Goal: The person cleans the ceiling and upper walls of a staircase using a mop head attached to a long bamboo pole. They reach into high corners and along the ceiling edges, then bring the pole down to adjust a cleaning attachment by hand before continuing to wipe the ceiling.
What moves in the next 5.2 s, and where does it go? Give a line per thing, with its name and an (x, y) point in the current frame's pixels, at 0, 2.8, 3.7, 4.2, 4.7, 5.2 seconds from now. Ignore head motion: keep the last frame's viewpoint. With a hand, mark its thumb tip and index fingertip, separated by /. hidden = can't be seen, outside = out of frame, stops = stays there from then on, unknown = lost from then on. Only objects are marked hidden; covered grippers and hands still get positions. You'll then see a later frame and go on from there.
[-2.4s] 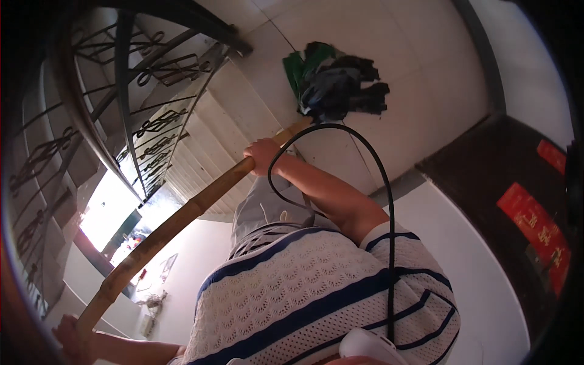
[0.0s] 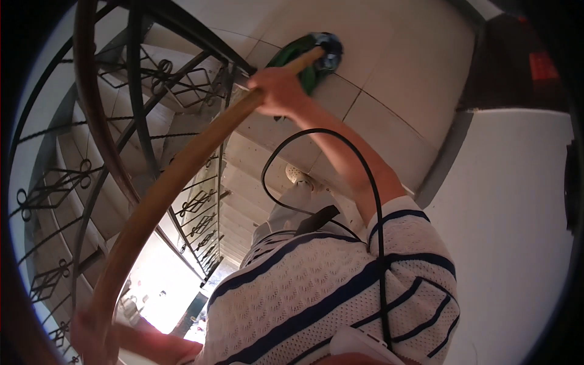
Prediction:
rag mop with bamboo pole: (239, 111) (268, 183) (252, 200) (218, 211) (258, 188) (298, 183)
right hand: (257, 105)/(256, 95) (286, 183)/(292, 175) (279, 185)/(280, 179) (229, 201)/(225, 193) (273, 189)/(272, 179) (313, 199)/(321, 193)

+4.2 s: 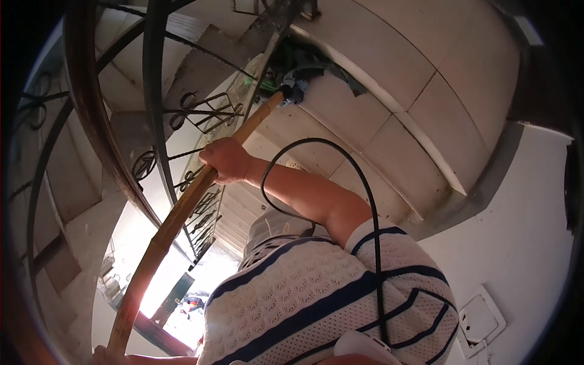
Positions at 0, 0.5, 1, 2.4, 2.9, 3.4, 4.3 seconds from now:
rag mop with bamboo pole: (203, 181) (246, 157) (294, 152) (267, 189) (289, 183) (207, 181) (265, 178)
right hand: (213, 171)/(210, 162) (261, 159)/(261, 148) (304, 172)/(313, 166) (305, 187)/(305, 178) (326, 182)/(333, 176) (223, 163)/(222, 156) (290, 167)/(294, 158)

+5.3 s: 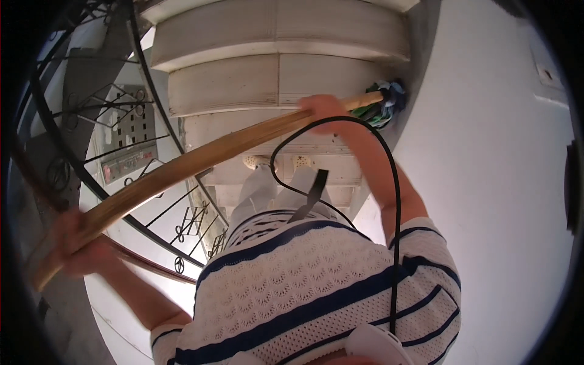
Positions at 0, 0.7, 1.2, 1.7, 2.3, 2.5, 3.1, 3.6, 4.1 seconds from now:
rag mop with bamboo pole: (260, 133) (245, 206) (275, 203) (217, 177) (243, 199) (258, 204) (275, 204) (275, 201) (251, 233)
right hand: (311, 128)/(312, 120) (265, 205)/(262, 191) (326, 177)/(327, 168) (228, 158)/(229, 150) (270, 168)/(273, 162) (297, 175)/(300, 168) (311, 195)/(313, 188) (306, 195)/(307, 189) (267, 234)/(267, 219)

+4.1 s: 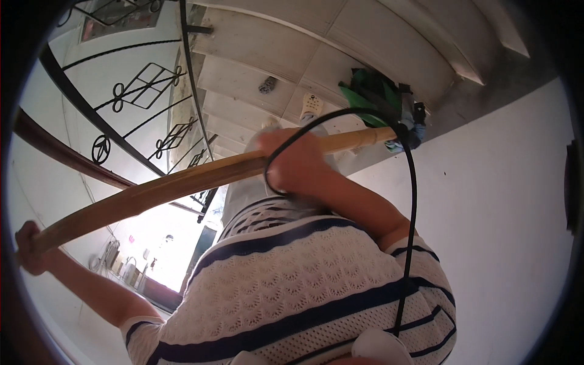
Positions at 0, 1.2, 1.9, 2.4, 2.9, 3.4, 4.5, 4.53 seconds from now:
rag mop with bamboo pole: (248, 164) (271, 160) (308, 157) (344, 138) (340, 128) (345, 128) (335, 119) (337, 119)
steel wool scrubber: (267, 85) (267, 85) (267, 85) (267, 85) (267, 85) (301, 76) (325, 87) (328, 85)
right hand: (265, 171)/(273, 154) (299, 144)/(296, 134) (333, 148)/(333, 144) (391, 56)/(389, 50) (409, 38)/(415, 34) (397, 85)/(398, 82) (400, 44)/(399, 35) (396, 51)/(394, 42)

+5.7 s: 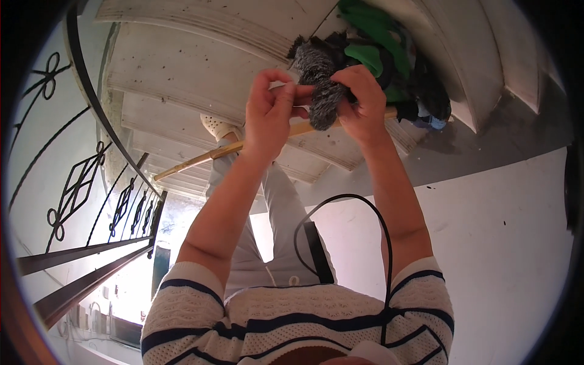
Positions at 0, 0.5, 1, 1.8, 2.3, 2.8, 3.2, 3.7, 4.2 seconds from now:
rag mop with bamboo pole: (299, 129) (300, 127) (302, 122) (257, 140) (296, 128) (281, 130) (290, 131) (302, 127) (321, 120)
steel wool scrubber: (319, 84) (320, 106) (331, 114) (310, 95) (294, 108) (322, 132) (325, 115) (341, 115) (319, 112)
left hand: (295, 88)/(298, 79) (309, 104)/(298, 86) (316, 116)/(320, 98) (315, 125)/(315, 114) (305, 135)/(304, 124) (323, 132)/(343, 84) (302, 118)/(317, 88) (320, 91)/(329, 81) (312, 84)/(317, 76)
right hand: (339, 97)/(334, 79) (321, 107)/(315, 86) (344, 112)/(335, 101) (332, 125)/(330, 117) (319, 139)/(319, 125) (328, 136)/(327, 125) (328, 142)/(325, 135) (342, 75)/(340, 70) (333, 95)/(336, 80)

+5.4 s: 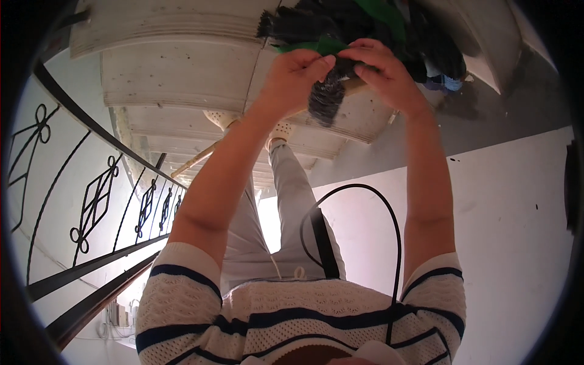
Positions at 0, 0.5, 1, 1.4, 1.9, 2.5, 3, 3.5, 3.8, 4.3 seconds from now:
rag mop with bamboo pole: (306, 106) (297, 110) (308, 102) (292, 108) (278, 116) (250, 179) (188, 196) (120, 231) (109, 258) (120, 221)
steel wool scrubber: (327, 97) (321, 97) (339, 72) (318, 86) (341, 70) (330, 93) (234, 80) (79, 104) hidden hidden
left hand: (334, 63)/(327, 78) (310, 73)/(302, 82) (313, 79)/(312, 76) (291, 78)/(292, 72) (249, 128)/(241, 112) (127, 270)/(115, 269) unknown
right hand: (352, 73)/(346, 61) (365, 71)/(360, 63) (368, 71)/(365, 64) (373, 62)/(373, 55) (328, 85)/(333, 84) (349, 97)/(343, 98) (375, 66)/(372, 72) (188, 49)/(190, 57) (94, 175)/(99, 171) (123, 117)/(128, 121)

